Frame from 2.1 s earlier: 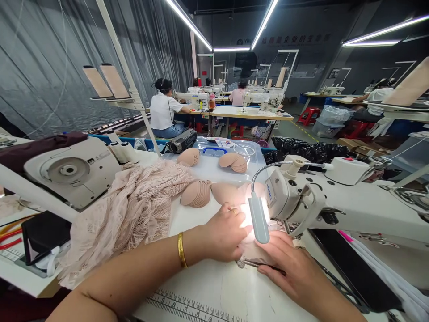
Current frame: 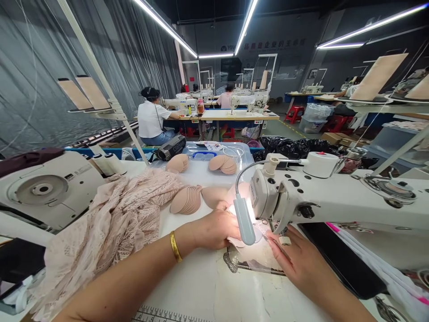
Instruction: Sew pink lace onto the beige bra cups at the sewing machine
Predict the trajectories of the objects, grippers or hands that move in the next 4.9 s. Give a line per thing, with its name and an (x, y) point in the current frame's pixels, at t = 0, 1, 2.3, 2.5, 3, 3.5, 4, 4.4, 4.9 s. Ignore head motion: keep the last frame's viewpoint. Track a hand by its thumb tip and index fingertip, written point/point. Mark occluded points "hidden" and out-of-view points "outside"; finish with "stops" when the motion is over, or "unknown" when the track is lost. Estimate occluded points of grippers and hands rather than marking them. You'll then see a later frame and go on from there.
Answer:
pink lace-covered bra cup: (256, 247) (254, 245) (250, 250) (247, 249) (234, 216) (233, 186) (222, 219) (225, 216) (224, 238)
left hand: (228, 234)/(241, 244) (228, 233)/(236, 243) (241, 251)/(236, 255) (242, 244)/(236, 249) (228, 189)/(232, 191) (227, 159)/(219, 165) (208, 241)/(216, 248) (238, 245)/(233, 246) (218, 295)/(217, 299)
right hand: (273, 242)/(270, 249) (276, 241)/(270, 238) (265, 254)/(262, 263) (266, 250)/(259, 254) (263, 247)/(252, 235) (264, 244)/(253, 238) (264, 243)/(255, 241) (266, 243)/(261, 251) (245, 250)/(246, 254)

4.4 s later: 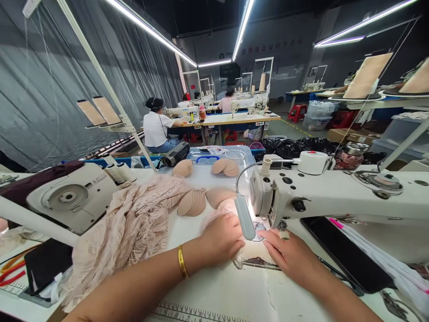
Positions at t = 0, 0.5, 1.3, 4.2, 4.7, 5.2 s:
pink lace-covered bra cup: (229, 216) (228, 237) (229, 228) hidden hidden hidden
pink lace bra cup piece with lining: hidden hidden hidden (132, 223) (154, 227) (186, 232)
dark metal scissors: (339, 276) (339, 276) (339, 276) hidden hidden (325, 266)
left hand: (242, 244)/(238, 244) (225, 290)/(224, 293) (241, 304)/(240, 307) (135, 231)/(130, 231) unknown
right hand: (269, 241)/(266, 249) (250, 248)/(251, 252) (255, 243)/(250, 251) unknown

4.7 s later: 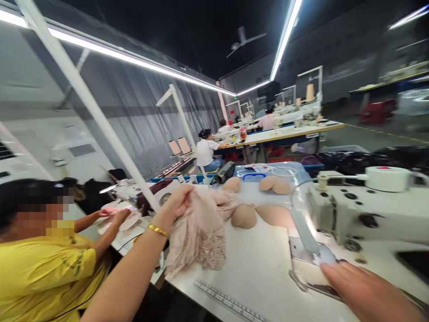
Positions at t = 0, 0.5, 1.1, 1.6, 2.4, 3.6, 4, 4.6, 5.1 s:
pink lace bra cup piece with lining: (221, 221) (248, 226) (288, 272) (272, 274) (272, 297) (290, 297) (295, 295) (289, 293) (288, 307)
dark metal scissors: hidden outside (326, 296) (420, 320) outside stops

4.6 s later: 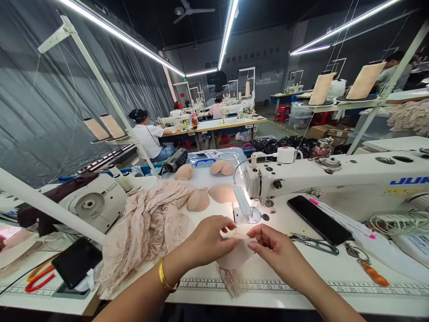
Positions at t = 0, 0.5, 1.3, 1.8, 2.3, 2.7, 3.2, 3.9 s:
pink lace bra cup piece with lining: (235, 257) (234, 269) (228, 221) (231, 223) (231, 222) (231, 222) (237, 221) (246, 225)
left hand: (238, 238)/(240, 231) (239, 259)/(229, 248) (235, 247)/(231, 249) (239, 231)/(235, 237) (245, 231)/(242, 235) (247, 231)/(244, 234) unknown
right hand: (246, 240)/(248, 239) (248, 244)/(238, 243) (247, 234)/(243, 244) (262, 228)/(249, 231) (264, 227)/(254, 233) (263, 228)/(255, 232) (264, 224)/(259, 228) (263, 223)/(263, 231)

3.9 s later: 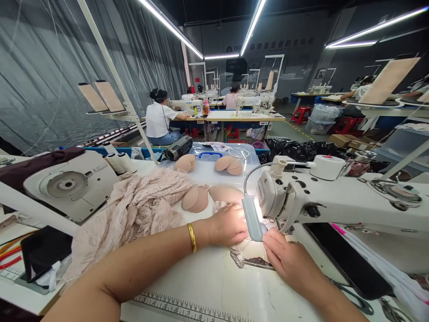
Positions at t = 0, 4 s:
pink lace bra cup piece with lining: (247, 241) (254, 274)
left hand: (247, 232)/(241, 233) (236, 262)/(240, 270)
right hand: (270, 245)/(268, 254) (274, 244)/(258, 243)

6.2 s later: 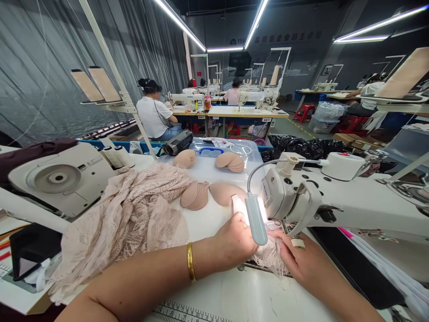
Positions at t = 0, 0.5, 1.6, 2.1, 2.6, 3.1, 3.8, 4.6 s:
pink lace bra cup piece with lining: (263, 248) (262, 247) (259, 250) (260, 250) (263, 248) (262, 247) (252, 236) (243, 214)
right hand: (282, 239)/(270, 236) (284, 244)/(270, 234) (280, 249)/(257, 233) (280, 245)/(262, 230) (282, 244)/(269, 236) (281, 240)/(274, 232) (281, 260)/(271, 268) (270, 248)/(267, 253)

